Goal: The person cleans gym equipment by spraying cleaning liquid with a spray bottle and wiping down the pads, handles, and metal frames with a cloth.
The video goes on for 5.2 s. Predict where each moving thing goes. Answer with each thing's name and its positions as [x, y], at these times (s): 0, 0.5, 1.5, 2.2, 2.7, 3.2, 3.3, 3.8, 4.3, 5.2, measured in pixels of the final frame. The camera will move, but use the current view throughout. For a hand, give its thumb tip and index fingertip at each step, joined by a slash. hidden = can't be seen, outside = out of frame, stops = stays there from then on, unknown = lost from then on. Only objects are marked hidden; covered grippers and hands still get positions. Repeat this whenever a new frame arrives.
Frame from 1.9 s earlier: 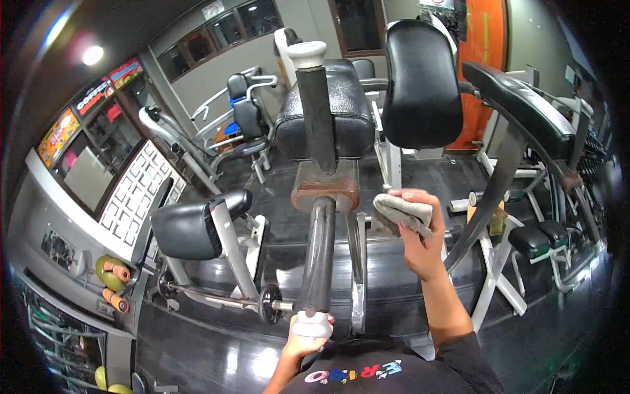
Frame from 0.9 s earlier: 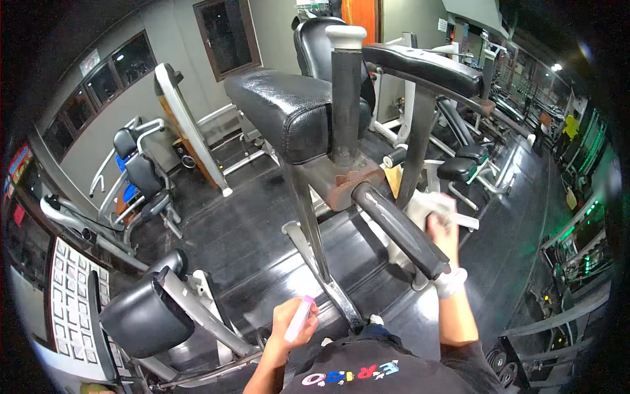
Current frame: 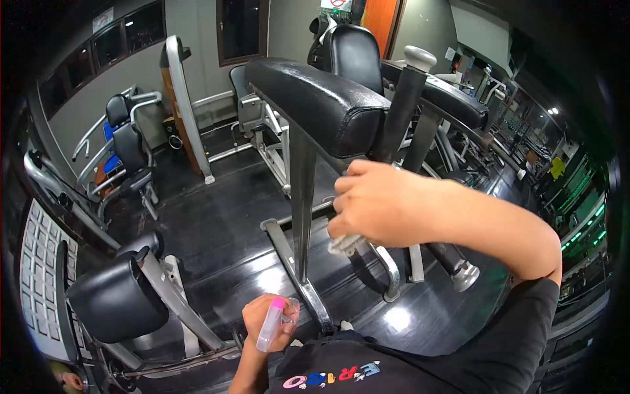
clear spray bottle with pink nozzle: [277, 322] [268, 339] [281, 332] [290, 352] [341, 320] [407, 265] [411, 265] [410, 260] [400, 285] [370, 307]
gray cleaning cloth: [346, 241] [365, 180] [387, 235] [363, 223] [392, 227] [410, 243] [413, 244] [413, 252] [412, 259] [402, 243]
left hand: [294, 320]/[288, 313] [288, 338]/[280, 329] [295, 332]/[293, 326] [303, 343]/[295, 341] [354, 314]/[347, 306] [420, 267]/[408, 257] [423, 267]/[412, 258] [421, 260]/[412, 256] [402, 271]/[391, 258] [372, 297]/[366, 277]
right hand: [361, 228]/[350, 227] [365, 243]/[365, 236] [406, 221]/[403, 216] [384, 200]/[374, 192] [405, 223]/[395, 209] [416, 261]/[405, 235] [421, 261]/[407, 236] [419, 261]/[406, 247] [418, 252]/[409, 242] [406, 244]/[399, 232]

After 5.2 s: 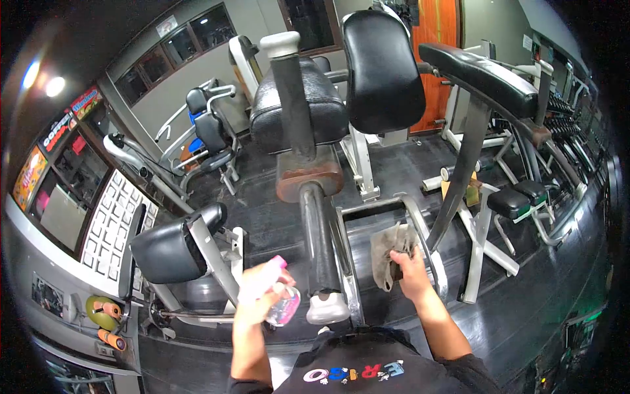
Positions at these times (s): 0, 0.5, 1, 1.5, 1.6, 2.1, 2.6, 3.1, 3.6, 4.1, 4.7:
clear spray bottle with pink nozzle: [276, 295] [243, 303] [240, 288] [252, 283] [252, 283] [244, 280] [249, 310] [300, 338] [313, 362] [293, 371] [321, 357]
gray cleaning cloth: [391, 252] [403, 236] [303, 238] [281, 244] [287, 285] [351, 231] [321, 247] [400, 220] [386, 262] [388, 303] [442, 334]
left hand: [283, 289]/[286, 268] [260, 313]/[264, 300] [252, 300]/[258, 291] [258, 293]/[261, 288] [259, 294]/[262, 289] [249, 289]/[255, 286] [253, 310]/[266, 292] [314, 343]/[317, 337] [328, 365]/[328, 358] [306, 372]/[308, 368] [335, 361]/[338, 355]
right hand: [391, 255]/[393, 239] [403, 238]/[412, 214] [322, 237]/[288, 215] [302, 241]/[282, 216] [301, 291]/[285, 257] [368, 211]/[359, 211] [346, 230]/[335, 227] [402, 209]/[394, 192] [389, 249]/[376, 229] [398, 304]/[382, 270] [453, 324]/[448, 313]

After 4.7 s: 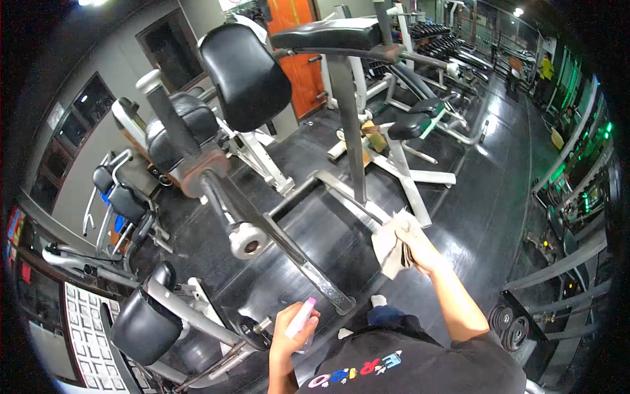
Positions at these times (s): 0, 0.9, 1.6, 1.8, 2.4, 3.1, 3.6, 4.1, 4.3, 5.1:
clear spray bottle with pink nozzle: [302, 323] [428, 211] [322, 90] [274, 50] [258, 24] [243, 28] stops
gray cleaning cloth: [393, 244] [414, 190] [426, 144] [383, 106] [377, 54] outside outside [295, 27] [284, 28] hidden
left hand: [316, 320]/[316, 314] [436, 211]/[431, 199] [322, 72]/[318, 67] [284, 25]/[284, 27] [284, 6]/[277, 14] [263, 10]/[257, 17] [253, 4]/[256, 12] [257, 5]/[262, 5] [253, 3]/[259, 3] [255, 4]/[259, 9]
right hand: [395, 229]/[385, 225] [415, 192]/[404, 189] [422, 147]/[416, 142] [381, 111]/[376, 107] [371, 46]/[367, 48] outside outside [299, 26]/[289, 25] [288, 28]/[280, 27] [274, 31]/[272, 31]

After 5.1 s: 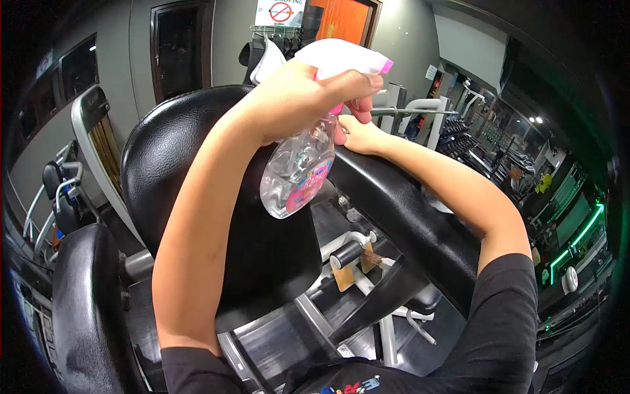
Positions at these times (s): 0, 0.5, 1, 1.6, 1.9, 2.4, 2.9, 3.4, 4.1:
clear spray bottle with pink nozzle: [302, 158] [303, 162] [302, 170] [304, 175] [314, 178] [293, 199] [313, 238] [331, 232] [331, 229]
gray cleaning cloth: hidden hidden [353, 212] [380, 140] [352, 153] [364, 158] [391, 156] [430, 172] [425, 173]
left hand: [373, 84]/[366, 100] [370, 86]/[361, 107] [367, 89]/[358, 115] [380, 103]/[375, 113] [380, 109]/[375, 117] [383, 148]/[369, 164] [388, 223]/[382, 220] [404, 204]/[399, 198] [406, 202]/[400, 188]
right hand: [333, 134]/[326, 126] [313, 157]/[299, 144] [359, 199]/[344, 196] [388, 145]/[379, 128] [366, 157]/[347, 142] [385, 163]/[374, 147] [413, 163]/[396, 146] [452, 183]/[443, 165] [441, 183]/[437, 167]

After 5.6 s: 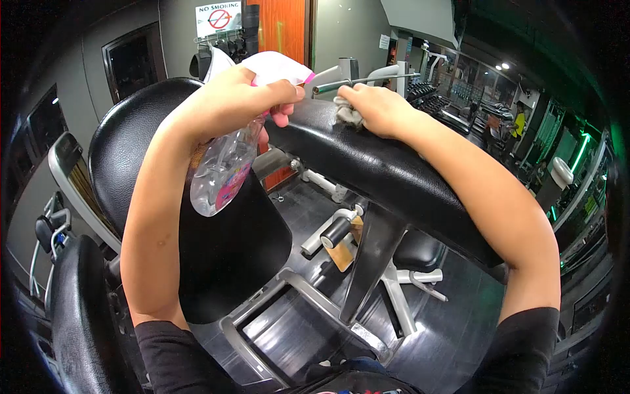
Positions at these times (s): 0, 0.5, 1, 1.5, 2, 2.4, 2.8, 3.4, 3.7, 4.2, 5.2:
clear spray bottle with pink nozzle: [228, 163] [233, 167] [230, 169] [254, 189] [327, 236] [361, 225] [325, 191] [311, 169] [285, 160] [255, 132] [295, 162]
gray cleaning cloth: [348, 113] [334, 149] [267, 151] [447, 231] [492, 253] [490, 246] [424, 196] [406, 182] [352, 140] [322, 135] [462, 224]
left hand: [295, 93]/[288, 106] [300, 102]/[292, 110] [291, 99]/[285, 111] [331, 146]/[333, 140] [390, 224]/[376, 218] [402, 244]/[384, 240] [355, 142]/[360, 135] [327, 105]/[341, 105] [304, 75]/[314, 92] [258, 52]/[271, 63] [308, 110]/[313, 104]
right hand: [360, 120]/[340, 102] [350, 146]/[319, 139] [266, 146]/[265, 143] [436, 248]/[434, 240] [494, 256]/[488, 242] [496, 250]/[486, 227] [450, 200]/[439, 176] [429, 177]/[399, 148] [374, 141]/[360, 129] [317, 169]/[311, 160] [451, 245]/[449, 236]

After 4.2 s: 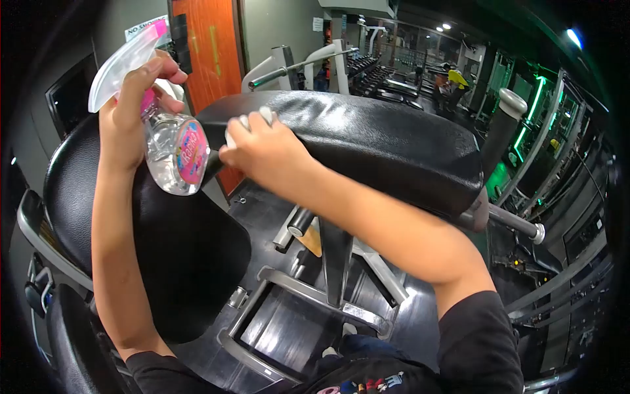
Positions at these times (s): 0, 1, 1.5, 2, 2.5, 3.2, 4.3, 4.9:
clear spray bottle with pink nozzle: [167, 138] [208, 156] [214, 165] [258, 185] [357, 323] [453, 320] [488, 323] [510, 316]
gray cleaning cloth: [246, 124] [406, 177] [367, 102] [492, 295] [442, 280] [451, 287] [469, 258] [476, 263]
left hand: [153, 63]/[172, 68] [207, 101]/[219, 95] [220, 111]/[227, 108] [269, 156]/[271, 148] [348, 314]/[347, 303] [452, 309]/[448, 304] [483, 319]/[474, 314] [507, 315]/[495, 309]
right hand: [248, 159]/[241, 152] [400, 202]/[395, 192] [389, 103]/[386, 95] [495, 294]/[485, 269] [449, 275]/[444, 266] [455, 273]/[443, 274] [472, 247]/[460, 247] [477, 254]/[467, 251]

